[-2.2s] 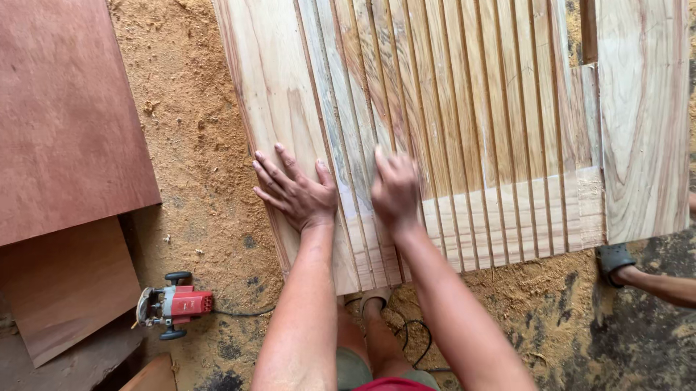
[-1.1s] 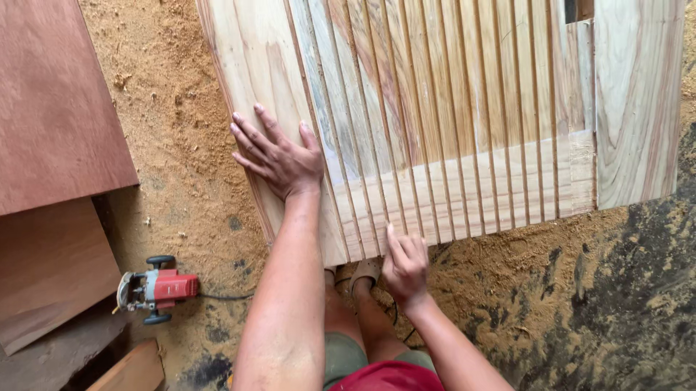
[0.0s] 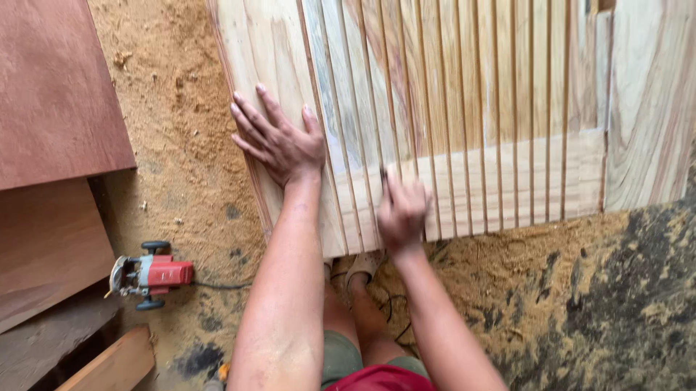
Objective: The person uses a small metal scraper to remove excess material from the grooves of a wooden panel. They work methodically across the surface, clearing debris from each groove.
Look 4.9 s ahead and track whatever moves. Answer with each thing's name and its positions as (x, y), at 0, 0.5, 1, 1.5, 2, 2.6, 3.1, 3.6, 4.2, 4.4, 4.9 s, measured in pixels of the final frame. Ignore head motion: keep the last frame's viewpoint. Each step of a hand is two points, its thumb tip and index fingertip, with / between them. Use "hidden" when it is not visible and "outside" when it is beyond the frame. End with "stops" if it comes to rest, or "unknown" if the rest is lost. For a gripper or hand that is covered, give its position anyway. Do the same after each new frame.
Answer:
small thin dark scraper: (384, 176) (379, 129) (385, 186) (385, 179) (374, 97) hidden hidden hidden (389, 197) (388, 187) (391, 201)
right hand: (390, 179)/(385, 170) (383, 141)/(386, 126) (392, 197)/(391, 184) (386, 183)/(386, 178) (378, 111)/(374, 103) (376, 109)/(373, 117) (376, 128)/(375, 120) (376, 113)/(374, 99) (390, 197)/(389, 197) (389, 186)/(387, 193) (393, 200)/(394, 200)

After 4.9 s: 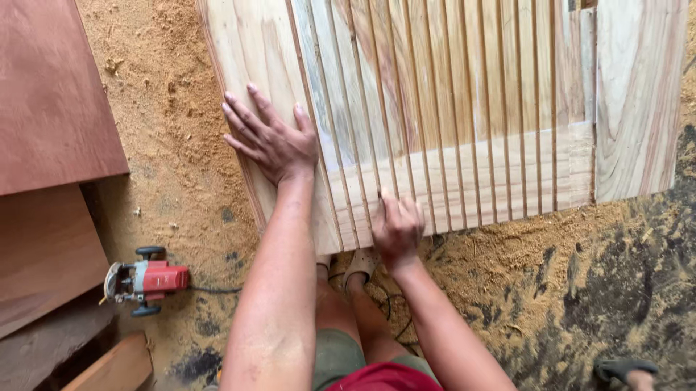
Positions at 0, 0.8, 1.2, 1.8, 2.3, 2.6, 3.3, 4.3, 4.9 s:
small thin dark scraper: (380, 197) (372, 168) (369, 131) (372, 158) (374, 149) (372, 163) (390, 261) hidden (371, 215)
right hand: (381, 196)/(382, 195) (375, 172)/(377, 169) (375, 132)/(373, 122) (375, 162)/(372, 156) (376, 154)/(375, 159) (374, 163)/(371, 171) (395, 265)/(399, 251) (366, 188)/(366, 187) (414, 134)/(444, 102)

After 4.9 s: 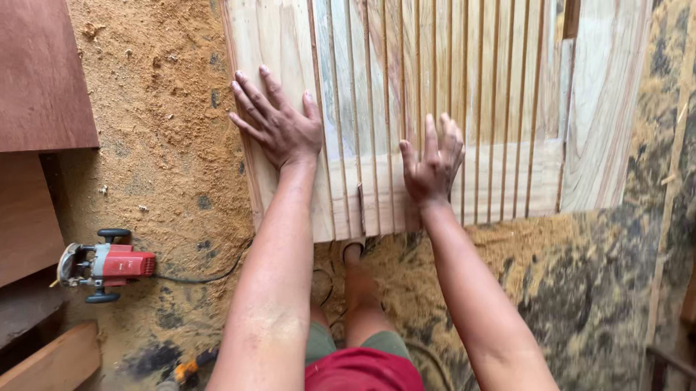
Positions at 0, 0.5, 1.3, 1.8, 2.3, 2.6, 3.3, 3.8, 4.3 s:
small thin dark scraper: (361, 206) (361, 206) (354, 190) (357, 196) hidden hidden hidden (353, 164) (355, 144)
left hand: (302, 95)/(257, 70) (291, 99)/(246, 76) (358, 197)/(354, 204) (354, 198)/(357, 206) (347, 149)/(354, 153) (346, 165)/(353, 173) (341, 154)/(346, 148) (351, 179)/(354, 190) (349, 154)/(350, 164)
right hand: (403, 141)/(431, 117) (395, 121)/(437, 91) (400, 117)/(443, 91) (401, 117)/(446, 91) (403, 113)/(447, 87) stops

